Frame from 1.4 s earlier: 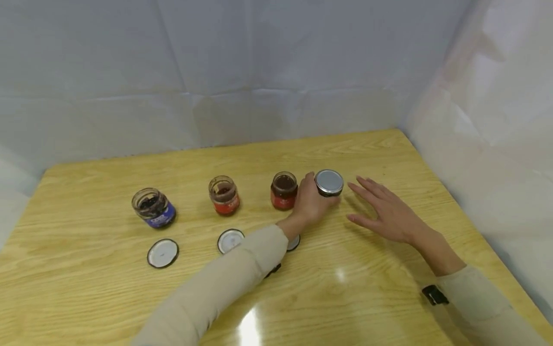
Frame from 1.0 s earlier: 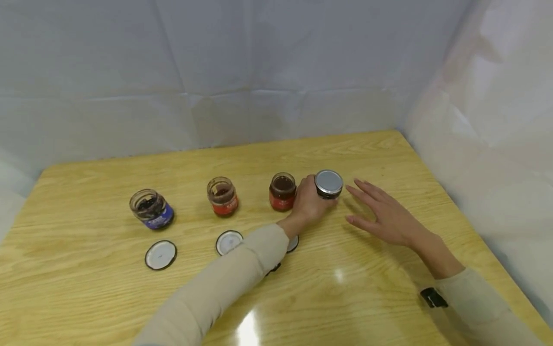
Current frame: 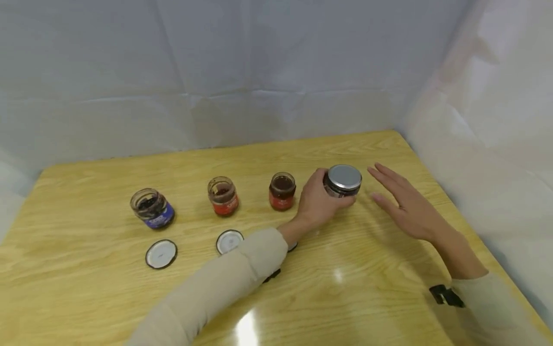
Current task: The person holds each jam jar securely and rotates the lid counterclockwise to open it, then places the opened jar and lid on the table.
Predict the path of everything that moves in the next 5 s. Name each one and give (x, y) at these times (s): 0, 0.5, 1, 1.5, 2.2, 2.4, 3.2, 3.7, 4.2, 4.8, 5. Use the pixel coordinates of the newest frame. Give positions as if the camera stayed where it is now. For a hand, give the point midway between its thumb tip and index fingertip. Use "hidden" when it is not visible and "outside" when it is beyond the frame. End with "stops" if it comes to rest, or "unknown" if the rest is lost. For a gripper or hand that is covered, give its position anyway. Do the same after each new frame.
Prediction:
jam jar with white and purple label: (339, 188) (328, 196) (298, 212) (261, 225) (245, 237) (245, 238) (246, 249) (245, 262) (247, 251) (246, 260) (245, 259)
silver jar lid with jam-smeared underside: (344, 177) (337, 188) (308, 204) (272, 217) (257, 232) (257, 233) (261, 244) (261, 255) (261, 245) (261, 255) (261, 254)
left hand: (334, 184) (326, 195) (298, 210) (264, 223) (245, 235) (244, 236) (248, 246) (252, 260) (248, 248) (250, 257) (249, 255)
right hand: (361, 183) (361, 183) (328, 195) (293, 209) (250, 227) (244, 229) (243, 243) (243, 257) (247, 240) (246, 255) (247, 253)

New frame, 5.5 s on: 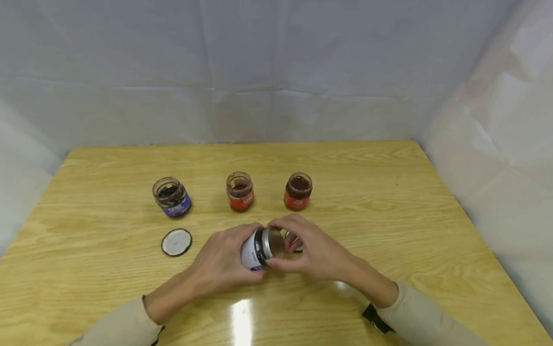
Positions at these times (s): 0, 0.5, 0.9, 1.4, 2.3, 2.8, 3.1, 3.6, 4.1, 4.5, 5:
jam jar with white and purple label: (259, 249) (257, 252) (258, 250) (258, 252) (260, 254) (259, 258) (259, 256) (258, 259) (258, 260) (257, 260) (263, 249)
silver jar lid with jam-smeared underside: (274, 245) (274, 247) (273, 246) (274, 247) (276, 249) (275, 253) (276, 252) (275, 254) (276, 258) (279, 255) (295, 243)
left hand: (259, 248) (259, 250) (259, 251) (259, 251) (259, 254) (260, 257) (260, 256) (260, 257) (260, 259) (260, 259) (262, 247)
right hand: (261, 241) (262, 242) (260, 242) (263, 241) (261, 242) (260, 250) (263, 245) (260, 252) (264, 258) (268, 253) (284, 240)

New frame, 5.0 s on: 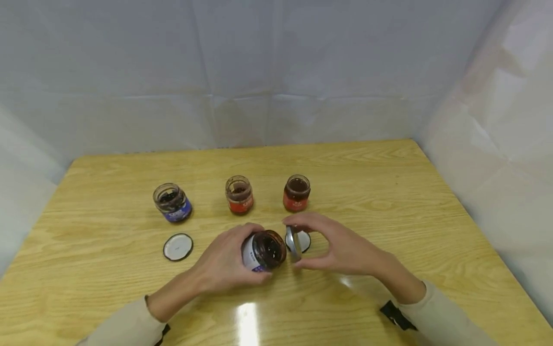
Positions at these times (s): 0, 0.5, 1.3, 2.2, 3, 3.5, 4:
jam jar with white and purple label: (263, 251) (281, 236) (323, 219) (343, 202) (342, 192) stops
silver jar lid with jam-smeared underside: (294, 244) (325, 229) (364, 221) (382, 223) (374, 226) (373, 228) (366, 227)
left hand: (262, 250) (278, 235) (318, 218) (335, 201) (334, 191) (341, 184) (337, 200)
right hand: (283, 242) (313, 228) (352, 219) (372, 220) (365, 224) (362, 226) (355, 224)

